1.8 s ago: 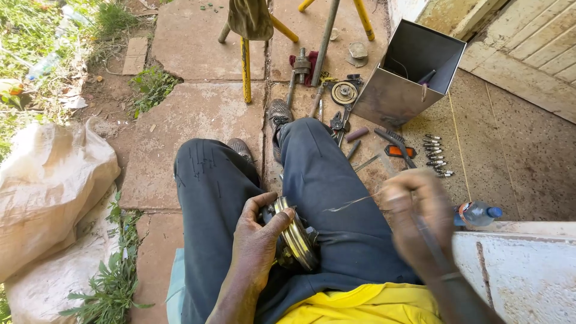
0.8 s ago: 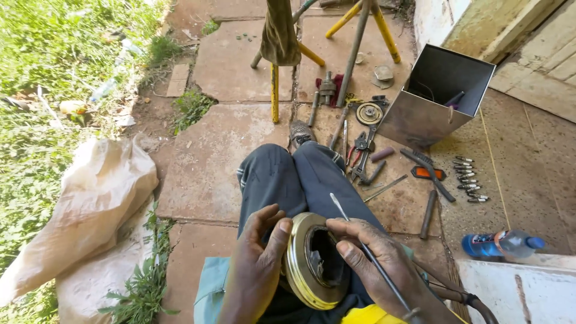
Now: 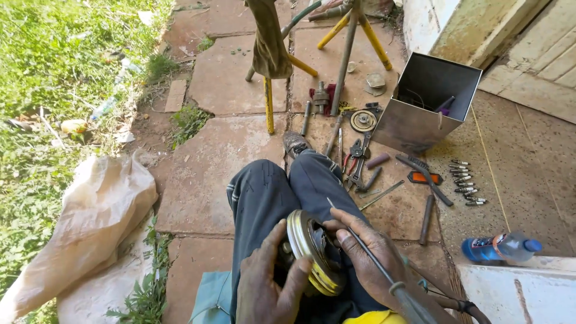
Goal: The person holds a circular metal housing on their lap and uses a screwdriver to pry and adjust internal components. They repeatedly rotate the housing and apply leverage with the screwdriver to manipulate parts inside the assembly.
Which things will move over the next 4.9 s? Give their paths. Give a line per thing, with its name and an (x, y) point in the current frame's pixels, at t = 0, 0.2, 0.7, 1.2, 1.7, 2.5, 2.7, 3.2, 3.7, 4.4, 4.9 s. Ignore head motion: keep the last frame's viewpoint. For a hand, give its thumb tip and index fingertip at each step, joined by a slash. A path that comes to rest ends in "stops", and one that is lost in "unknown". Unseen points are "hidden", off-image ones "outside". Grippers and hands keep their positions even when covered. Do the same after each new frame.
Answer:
round brass-colored metal housing: (313, 253) (309, 250) (311, 250) (298, 254) (303, 252) (308, 256) (307, 256) (309, 258) (309, 258) (309, 256) (309, 261)
long screwdriver with gray-green handle: (382, 270) (384, 267) (399, 275) (381, 287) (363, 291) (354, 306) (352, 310) (385, 301) (431, 236) (397, 180) (393, 183)
left hand: (307, 265)/(282, 228) (297, 248)/(283, 225) (280, 249)/(281, 234) (258, 244)/(280, 221) (277, 234)/(286, 220) (284, 239)/(292, 224) (281, 238)/(291, 225) (284, 241)/(292, 227) stops
right hand: (344, 234)/(335, 213) (344, 232)/(337, 210) (343, 249)/(335, 230) (340, 267)/(335, 250) (336, 286)/(334, 272) (325, 285)/(331, 275) (329, 293)/(330, 281) (332, 259)/(335, 252) (349, 230)/(337, 232) (350, 202)/(339, 214) (349, 203)/(340, 214)

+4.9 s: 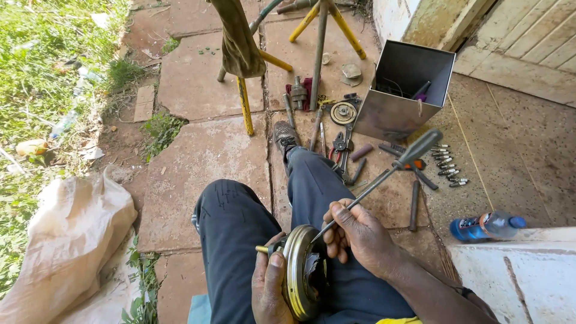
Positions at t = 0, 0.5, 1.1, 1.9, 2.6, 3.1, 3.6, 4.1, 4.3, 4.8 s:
long screwdriver with gray-green handle: (380, 182) (359, 180) (372, 181) (365, 178) (349, 184) (377, 175) (384, 172) (368, 172) (365, 172) (378, 168)
left hand: (274, 256)/(282, 235) (283, 254)/(286, 232) (280, 253)/(284, 233) (283, 254)/(286, 232) (287, 255)/(289, 233) (284, 250)/(289, 232) (286, 248)/(290, 230) (291, 250)/(292, 229) (286, 248)/(289, 229) (292, 248)/(293, 227)
right hand: (337, 207)/(330, 218) (325, 216)/(319, 234) (331, 214)/(323, 230) (328, 214)/(324, 229) (315, 243)/(316, 252) (331, 216)/(326, 228) (336, 210)/(330, 221) (328, 220)/(326, 237) (336, 213)/(333, 230) (332, 219)/(328, 235)

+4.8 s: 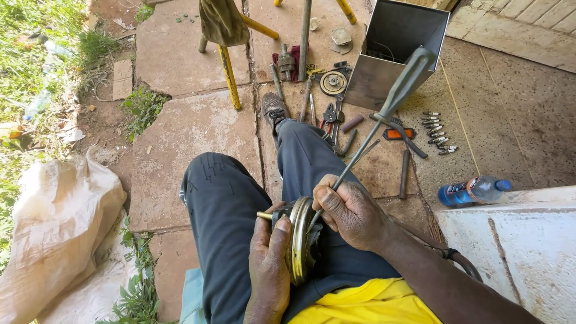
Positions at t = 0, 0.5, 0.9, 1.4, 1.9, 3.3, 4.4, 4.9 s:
long screwdriver with gray-green handle: (369, 138) (396, 157) (398, 144) (406, 158) (304, 132) (370, 131) (410, 161) (408, 155)
right hand: (322, 192)/(319, 208) (321, 209)/(318, 219) (335, 197)/(330, 210) (326, 201)/(321, 211) (295, 193)/(303, 205) (323, 193)/(321, 208) (350, 201)/(337, 209) (337, 192)/(331, 201)

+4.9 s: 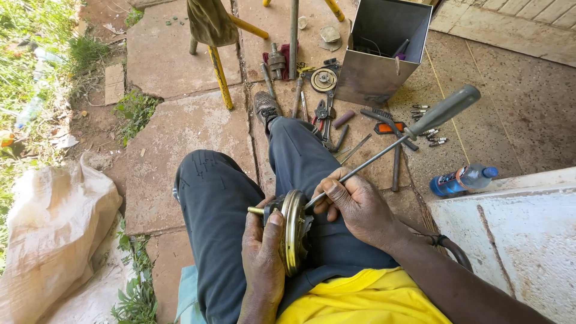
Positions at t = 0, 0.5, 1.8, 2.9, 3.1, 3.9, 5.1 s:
long screwdriver with gray-green handle: (394, 145) (400, 149) (400, 153) (400, 159) (370, 139) (261, 193) (332, 145)
left hand: (274, 218)/(273, 198) (277, 218)/(272, 198) (279, 219)/(273, 199) (274, 216)/(272, 197) (273, 215)/(272, 196) (272, 214)/(272, 199) (255, 209)/(273, 198)
right hand: (328, 184)/(322, 193) (324, 190)/(320, 197) (320, 199)/(317, 204) (324, 204)/(318, 212) (345, 187)/(338, 203) (302, 226)/(304, 216) (338, 203)/(326, 194)

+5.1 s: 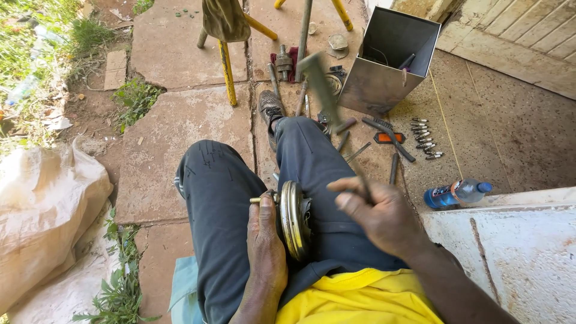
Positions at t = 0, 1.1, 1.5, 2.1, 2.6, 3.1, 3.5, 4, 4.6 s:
round brass-colored metal housing: (293, 221) (296, 221) (296, 231) (292, 236) (291, 233) stops
long screwdriver with gray-green handle: (342, 144) (444, 210) (417, 172) (300, 125) (322, 114) (340, 148) (373, 167) (418, 196) (412, 192)
left hand: (263, 201)/(279, 193) (268, 202)/(277, 193) (287, 202)/(295, 198) (287, 196)/(292, 199) (281, 195)/(291, 197) (281, 194)/(290, 198) (274, 196)/(290, 199) stops
right hand: (344, 202)/(333, 192) (356, 209)/(336, 203) (329, 206)/(321, 212) (282, 192)/(289, 207) (297, 179)/(296, 199) (300, 206)/(304, 218) (309, 230)/(308, 232) (322, 223)/(318, 219) (316, 227)/(314, 224)

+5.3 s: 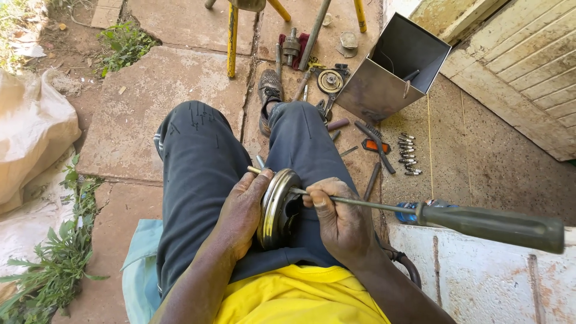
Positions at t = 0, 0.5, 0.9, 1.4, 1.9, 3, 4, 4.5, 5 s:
round brass-colored metal housing: (280, 209) (280, 210) (281, 209) (281, 209) (282, 209) (282, 206) (286, 197) stops
long screwdriver with gray-green handle: (412, 212) (421, 207) (419, 198) (411, 188) (408, 179) (412, 188) (452, 189) (442, 180) (427, 176)
left hand: (269, 170)/(273, 186) (265, 172)/(278, 178) (266, 173)/(279, 177) (266, 173)/(278, 178) (271, 170)/(275, 185) (269, 168)/(273, 184) (250, 170)/(275, 166) (258, 157)/(271, 176) (254, 157)/(270, 174)
right hand: (319, 191)/(308, 192) (313, 204)/(312, 204) (319, 192)/(315, 189) (314, 203)/(306, 205) (317, 194)/(305, 207) (318, 188)/(308, 199) (360, 186)/(349, 180) (355, 182)/(339, 189) (343, 188)/(330, 197)

